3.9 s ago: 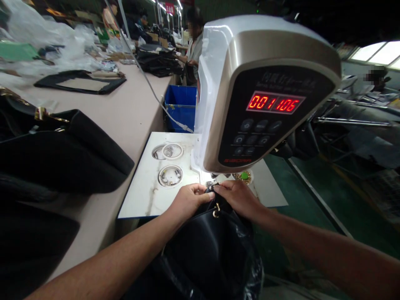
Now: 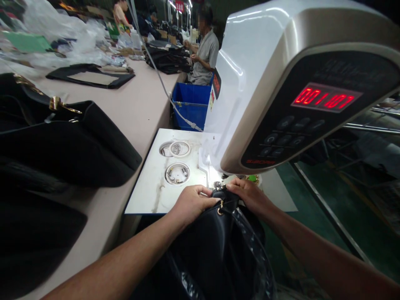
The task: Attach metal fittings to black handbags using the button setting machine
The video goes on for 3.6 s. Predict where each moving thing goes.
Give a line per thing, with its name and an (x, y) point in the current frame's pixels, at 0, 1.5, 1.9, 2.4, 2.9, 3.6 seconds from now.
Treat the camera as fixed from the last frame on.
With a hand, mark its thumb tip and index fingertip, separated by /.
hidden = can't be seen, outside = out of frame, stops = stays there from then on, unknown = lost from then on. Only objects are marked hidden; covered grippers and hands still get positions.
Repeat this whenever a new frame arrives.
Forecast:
black handbag with gold fittings: (216, 250) (213, 254) outside outside outside outside
left hand: (221, 202)/(213, 198) (221, 205)/(214, 200) (248, 283)/(236, 264) outside outside outside
right hand: (227, 185)/(230, 193) (226, 186)/(229, 194) (247, 253)/(243, 251) outside outside outside

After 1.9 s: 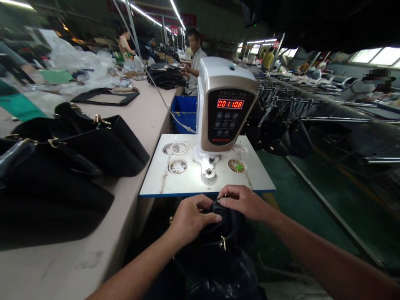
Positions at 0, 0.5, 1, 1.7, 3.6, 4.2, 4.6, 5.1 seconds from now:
black handbag with gold fittings: (216, 248) outside outside outside outside outside outside outside
left hand: (220, 218)/(215, 211) (206, 270)/(196, 244) (187, 256)/(182, 252) (176, 294)/(172, 282) unknown
right hand: (220, 201)/(219, 203) (240, 273)/(238, 274) outside (272, 264)/(267, 238) outside outside/(194, 299) unknown

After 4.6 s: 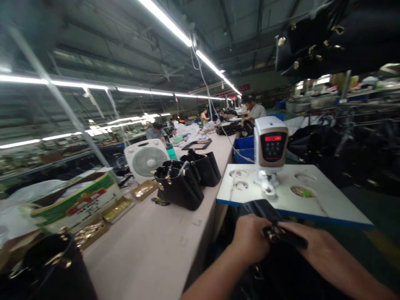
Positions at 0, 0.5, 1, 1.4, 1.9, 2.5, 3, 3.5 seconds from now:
black handbag with gold fittings: (272, 258) outside (261, 288) outside (276, 284) (250, 284) (248, 277) (318, 267)
left hand: (270, 240)/(271, 241) (246, 277)/(246, 269) (228, 253)/(240, 243) (256, 293)/outside (243, 274)/(249, 289) (229, 262)/(224, 257) (231, 254)/(225, 255) (276, 223)/(267, 228)

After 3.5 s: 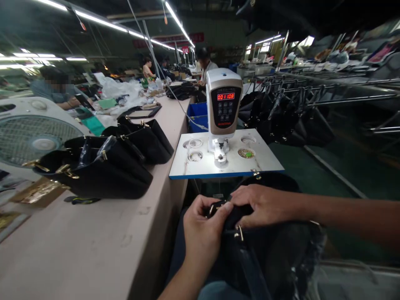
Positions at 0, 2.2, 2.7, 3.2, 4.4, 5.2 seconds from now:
black handbag with gold fittings: (262, 242) (238, 184) (232, 170) (233, 169) (231, 175) (231, 172)
left hand: (227, 207)/(219, 213) (216, 157)/(216, 163) (217, 152)/(214, 159) (216, 152)/(214, 159) (217, 153)/(215, 160) (215, 150)/(215, 157)
right hand: (237, 238)/(237, 229) (227, 167)/(229, 171) unknown

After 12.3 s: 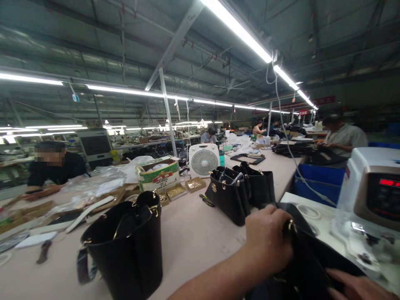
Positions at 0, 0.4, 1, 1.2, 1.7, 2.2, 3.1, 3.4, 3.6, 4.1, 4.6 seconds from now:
black handbag with gold fittings: (306, 267) (304, 270) (256, 243) (232, 210) (222, 192) stops
black handbag with gold fittings: (125, 248) (125, 248) (125, 248) (125, 248) (125, 248) (151, 257) (219, 278) (248, 287) outside outside outside
left hand: (290, 233)/(293, 226) (256, 211)/(272, 198) (211, 191)/(213, 189) (202, 177)/(200, 172) (183, 177)/(178, 176) unknown

